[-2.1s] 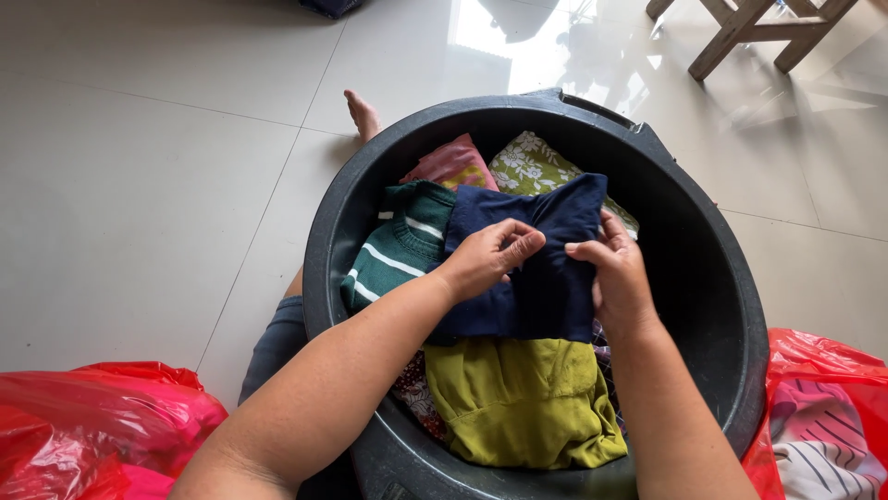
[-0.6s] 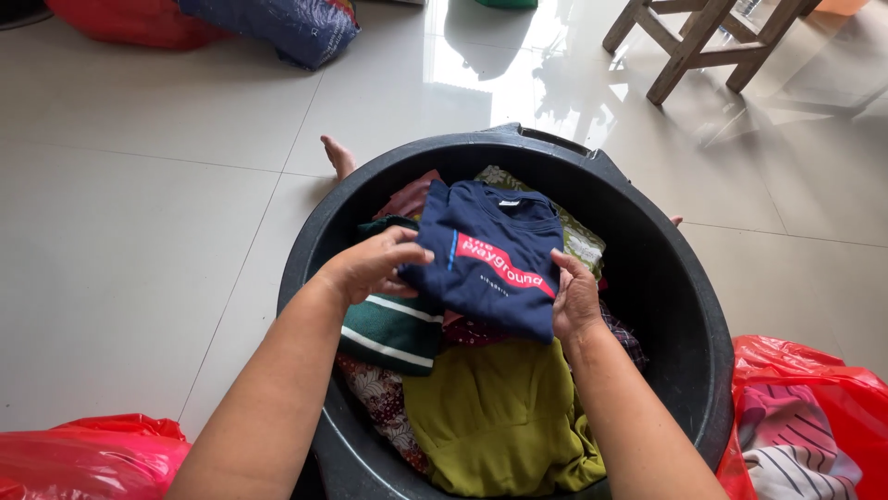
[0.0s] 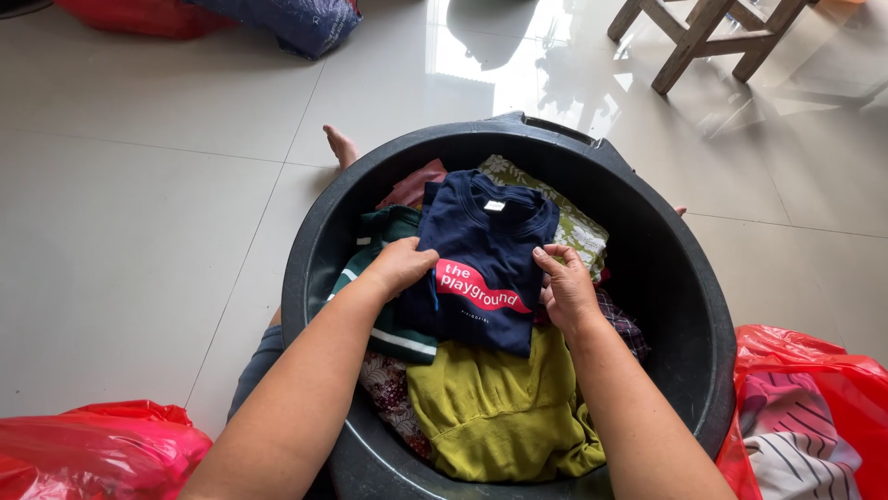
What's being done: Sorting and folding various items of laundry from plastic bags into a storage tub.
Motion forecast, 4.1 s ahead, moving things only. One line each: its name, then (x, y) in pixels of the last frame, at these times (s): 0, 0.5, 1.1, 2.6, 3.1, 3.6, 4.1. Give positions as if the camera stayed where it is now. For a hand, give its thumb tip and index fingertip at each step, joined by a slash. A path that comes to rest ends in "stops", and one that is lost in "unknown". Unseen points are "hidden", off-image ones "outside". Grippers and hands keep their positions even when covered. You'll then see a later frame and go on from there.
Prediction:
navy T-shirt with red logo: (481, 264) (484, 264) (411, 279) (425, 264) stops
left hand: (441, 263)/(434, 256) (457, 250)/(440, 203) (363, 273)/(367, 234) (524, 327)/(536, 276) outside outside outside
right hand: (536, 246)/(548, 247) (519, 250)/(528, 243) (455, 301)/(470, 251) (752, 467)/(727, 418) outside outside outside

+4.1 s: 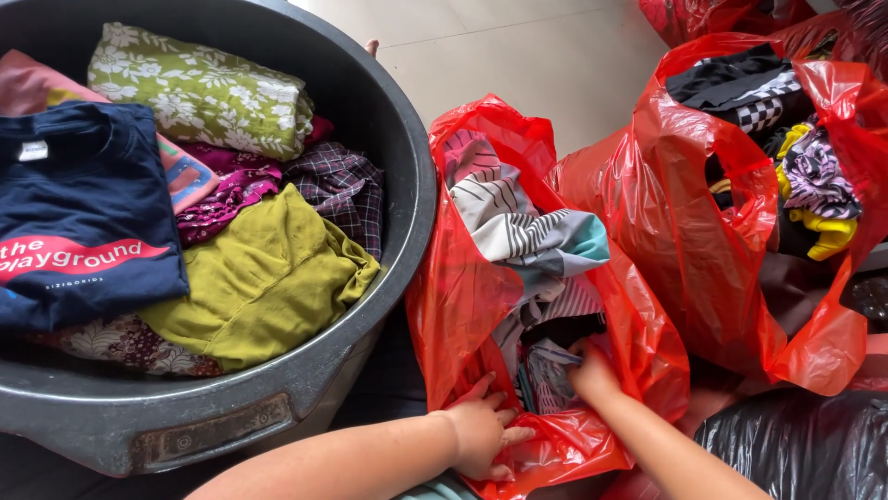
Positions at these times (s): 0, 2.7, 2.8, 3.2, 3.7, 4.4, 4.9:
light blue patterned cloth: (552, 372) (419, 151) (352, 129) (217, 150) (133, 145) (152, 145) (158, 145)
left hand: (504, 475)/(532, 431) outside outside (5, 153)/(14, 124) (190, 198)/(189, 145) (197, 180)/(152, 99) (134, 144)/(172, 120)

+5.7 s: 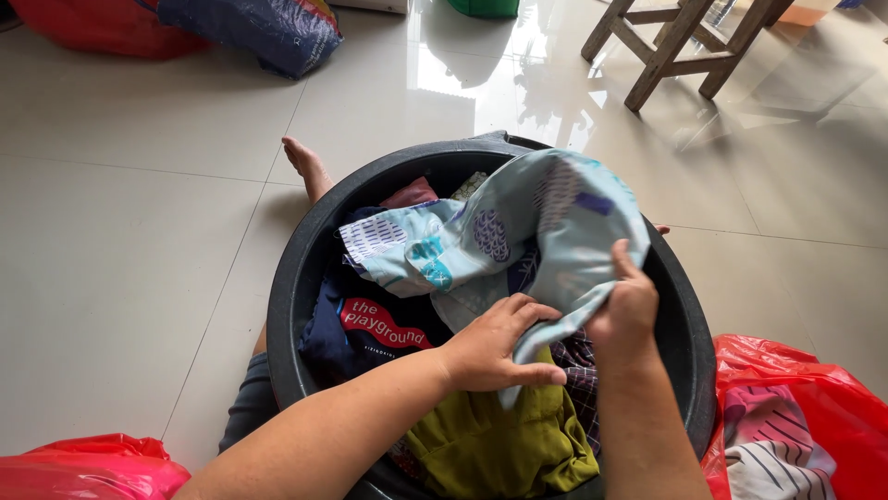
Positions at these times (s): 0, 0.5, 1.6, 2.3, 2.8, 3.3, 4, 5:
light blue patterned cloth: (524, 243) (547, 238) (547, 264) (553, 269) (500, 248) (455, 282) (452, 299) (482, 316)
left hand: (560, 382)/(559, 314) (559, 344)/(545, 295) (470, 268)/(422, 248) (365, 204)/(360, 201) (584, 377)/(547, 308) (434, 205)/(457, 224) (493, 324)/(531, 289) (427, 319)/(415, 263)
right hand: (629, 229)/(610, 232) (711, 244)/(677, 226) (718, 250)/(695, 234) (723, 254)/(708, 245) (639, 249)/(665, 240) (453, 422)/(452, 375) (556, 234)/(534, 242) (573, 269)/(602, 217)

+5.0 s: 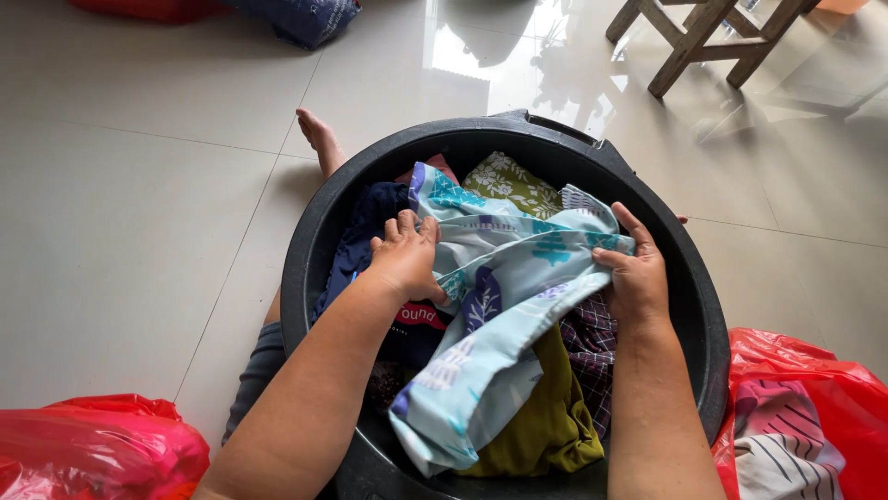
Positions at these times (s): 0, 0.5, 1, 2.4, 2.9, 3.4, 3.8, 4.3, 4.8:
light blue patterned cloth: (497, 299) (509, 299) (510, 302) (491, 291) (483, 285) (479, 328) (479, 320) (477, 322) (481, 328)
left hand: (441, 299)/(431, 242) (441, 209)/(434, 203) (497, 223)/(476, 199) (400, 188)/(402, 177) (288, 159)/(306, 122) (515, 240)/(496, 217) (478, 213)/(463, 206) (501, 223)/(487, 215) (500, 225)/(500, 227)
right hand: (593, 256)/(626, 203) (616, 253)/(635, 225) (633, 222)/(635, 201) (650, 236)/(667, 230) (755, 260)/(771, 236) (507, 264)/(517, 225) (538, 254)/(551, 240) (512, 264)/(501, 271) (516, 255)/(530, 247)

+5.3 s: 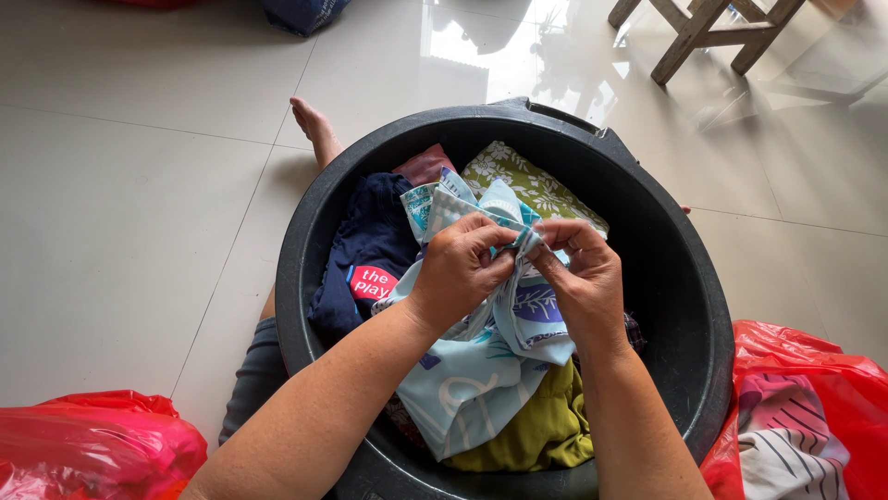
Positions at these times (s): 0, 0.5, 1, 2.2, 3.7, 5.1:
light blue patterned cloth: (486, 326) (494, 331) (545, 272) (531, 274) (518, 249) (522, 251)
left hand: (514, 252)/(521, 238) (520, 278)/(523, 254) (500, 265)/(510, 266) (468, 262)/(451, 269) (350, 184)/(376, 179) (397, 175)/(391, 167)
right hand: (520, 247)/(532, 231) (556, 233)/(564, 230) (701, 225)/(715, 218) (733, 239)/(755, 235) (743, 259)/(767, 253) (741, 278)/(758, 271)

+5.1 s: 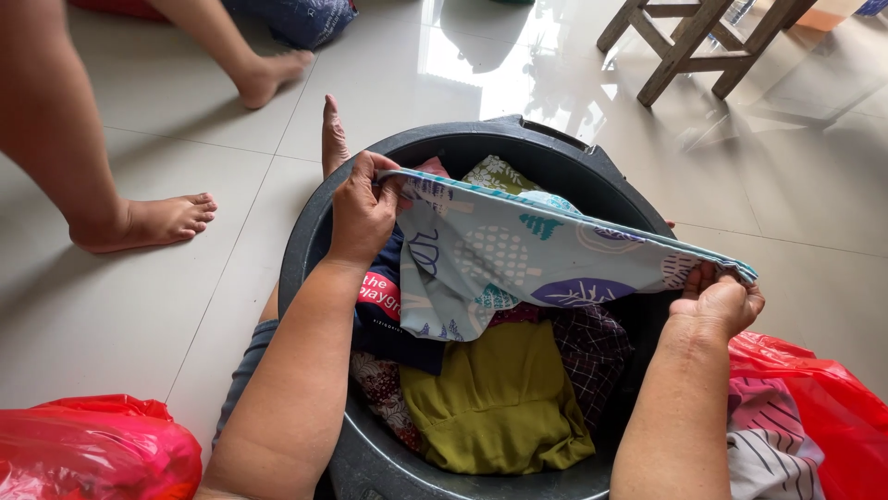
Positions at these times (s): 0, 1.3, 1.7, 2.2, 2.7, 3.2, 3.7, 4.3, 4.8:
light blue patterned cloth: (520, 253) (615, 142) (557, 201) (530, 204) (437, 281) (483, 294) (486, 295) (487, 294) (500, 293)
left hand: (400, 180)/(394, 171) (380, 85)/(362, 78) (342, 116)/(328, 109) (272, 142)/(262, 132) (370, 158)/(372, 131) (498, 235)/(515, 224) (515, 252)/(529, 237) (522, 240)/(524, 239) (510, 290)/(533, 243)
right hand: (731, 279)/(747, 272) (851, 250)/(880, 233) (821, 255)/(848, 239) (788, 321)/(774, 312) (585, 405)/(566, 413) (543, 271)/(539, 262) (540, 272)/(545, 263) (544, 258)/(545, 253) (560, 250)/(569, 246)

